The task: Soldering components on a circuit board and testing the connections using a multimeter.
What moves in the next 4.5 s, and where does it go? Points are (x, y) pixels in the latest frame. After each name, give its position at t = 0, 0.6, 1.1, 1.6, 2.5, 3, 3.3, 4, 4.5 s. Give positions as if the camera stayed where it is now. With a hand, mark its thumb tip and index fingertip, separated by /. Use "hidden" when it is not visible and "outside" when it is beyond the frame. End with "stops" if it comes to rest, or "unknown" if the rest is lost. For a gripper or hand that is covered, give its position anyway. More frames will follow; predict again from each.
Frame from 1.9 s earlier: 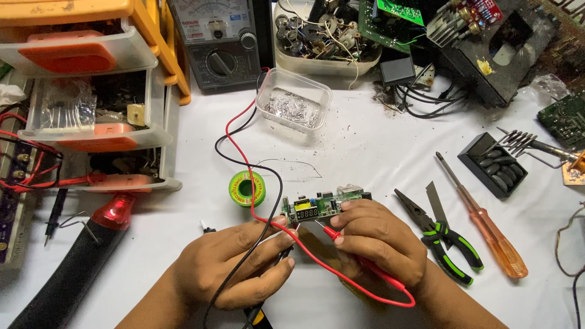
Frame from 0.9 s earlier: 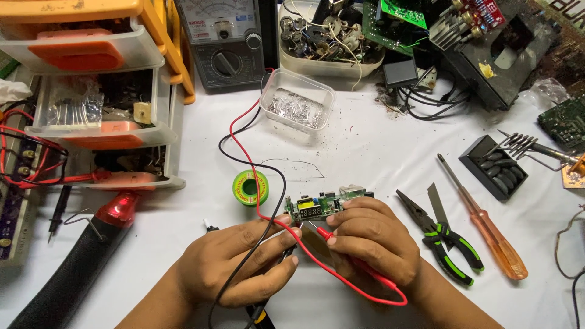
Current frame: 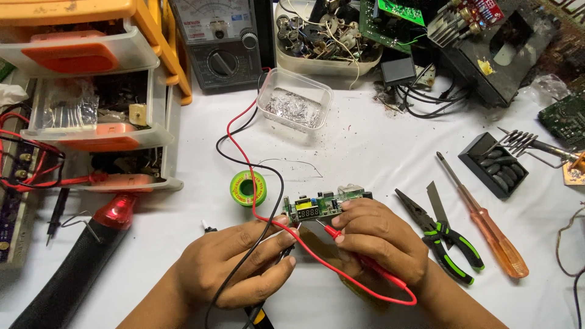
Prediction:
red multimeter probe: (355, 252) (347, 255) (345, 254) (348, 253) (360, 250) (362, 250) (354, 264) (319, 294) (306, 303)
left hand: (281, 259)/(286, 261) (283, 259)/(285, 262) (284, 261)/(284, 262) (284, 259)/(284, 262) (282, 261)/(285, 261) (282, 261)/(285, 261) (283, 259)/(284, 261) (274, 274)/(285, 262) (271, 282)/(286, 264)
right hand: (342, 253)/(339, 242) (330, 249)/(330, 245) (324, 246)/(330, 243) (329, 245)/(331, 243) (348, 247)/(342, 240) (348, 244)/(347, 239) (339, 257)/(338, 251) (299, 320)/(315, 297) (304, 317)/(287, 299)

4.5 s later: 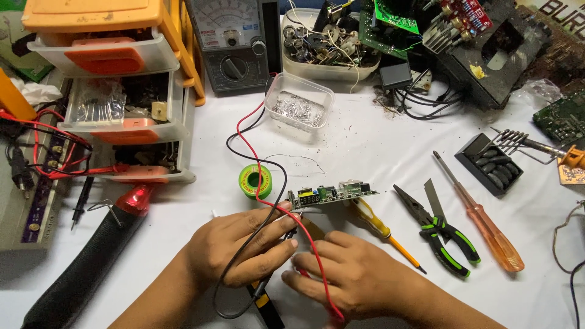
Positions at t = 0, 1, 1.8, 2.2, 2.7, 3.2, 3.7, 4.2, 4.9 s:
green circuit board with digit display: (332, 195) (324, 182) (354, 191) (342, 188) (336, 193) (340, 214) (334, 220) stops
red multimeter probe: (306, 272) (279, 226) stops
black multimeter probe: (284, 240) (269, 259) (269, 244) (283, 230) (274, 251) (269, 254) (265, 253) (265, 251) (261, 246)
left hand: (275, 258)/(290, 243) (274, 249)/(287, 243) (288, 223)/(286, 221) (277, 226)/(302, 219) (292, 242)/(301, 229) (289, 244)/(282, 241) (287, 245)/(276, 244) (286, 248)/(280, 246) (285, 240)/(269, 241)
right hand: (305, 291)/(290, 277) (353, 186)/(350, 175) (382, 189)/(379, 179) (368, 199)/(370, 189) (368, 202)/(368, 198) (372, 199)/(367, 189) (360, 203)/(351, 194) (359, 202)/(350, 194) (366, 191)/(346, 191)

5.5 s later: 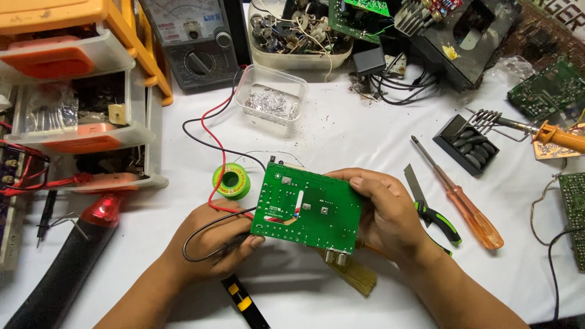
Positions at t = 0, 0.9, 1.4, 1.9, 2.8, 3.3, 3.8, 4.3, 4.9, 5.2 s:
green circuit board with digit display: (307, 208) (304, 200) (304, 199) (296, 196) (294, 209) (296, 210) (322, 182) stops
black multimeter probe: (233, 242) (236, 228) (234, 225) (238, 220) (226, 217) (226, 218) (240, 220) (239, 219) (238, 219) (234, 219)
left hand: (259, 237)/(243, 241) (257, 225)/(257, 223) (252, 222)/(253, 224) (251, 217)/(252, 216) (245, 218)/(252, 199) (244, 218)/(252, 189) (250, 220)/(261, 201) stops
right hand: (353, 181)/(327, 181) (341, 190)/(325, 174) (338, 194)/(327, 176) (340, 211)/(340, 195) (314, 230)/(311, 236) (322, 239)/(314, 238) (355, 192)/(357, 178) (358, 173)/(351, 158) (353, 171)/(345, 155) (352, 172)/(344, 156)

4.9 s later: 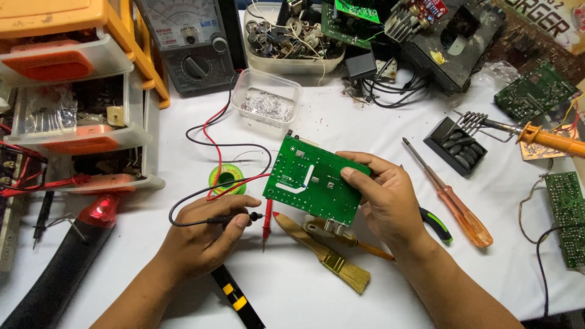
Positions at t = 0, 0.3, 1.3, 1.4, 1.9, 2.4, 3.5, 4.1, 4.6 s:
green circuit board with digit display: (315, 182) (315, 183) (310, 191) (310, 191) (309, 192) (310, 192) (311, 195) (311, 196) (316, 186)
right hand: (345, 171)/(338, 156) (344, 172)/(336, 157) (336, 178)/(329, 162) (336, 177)/(329, 162) (334, 176)/(328, 160) (335, 178)/(329, 162) (335, 180)/(329, 164) (335, 180)/(330, 165) (347, 180)/(343, 163)

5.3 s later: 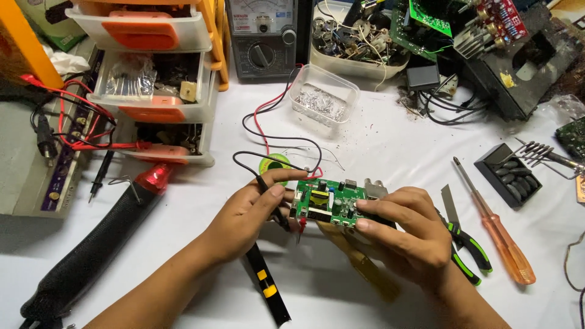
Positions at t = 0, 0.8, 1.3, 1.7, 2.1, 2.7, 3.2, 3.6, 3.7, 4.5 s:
green circuit board with digit display: (340, 204) (329, 188) (325, 189) (330, 198) (334, 199) (336, 198) (342, 215) (354, 199) (355, 198) (354, 193)
black multimeter probe: (272, 203) (258, 192) (254, 191) (259, 199) (262, 198) (266, 200) (263, 203) (271, 208) (270, 207) (281, 242)
left hand: (280, 186)/(306, 176) (282, 201)/(297, 175) (281, 204)/(290, 174) (287, 209)/(300, 187) (287, 209)/(288, 180) (288, 207)/(291, 168) (272, 186)/(286, 153) (265, 192)/(288, 186) (264, 192)/(274, 204) (306, 189)/(315, 163)
right hand: (364, 235)/(361, 222) (377, 211)/(372, 189) (386, 181)/(397, 155) (377, 190)/(371, 167) (380, 189)/(375, 168) (383, 187)/(379, 167) (379, 189)/(371, 172) (398, 180)/(392, 162) (398, 179)/(394, 162) (405, 184)/(402, 157)

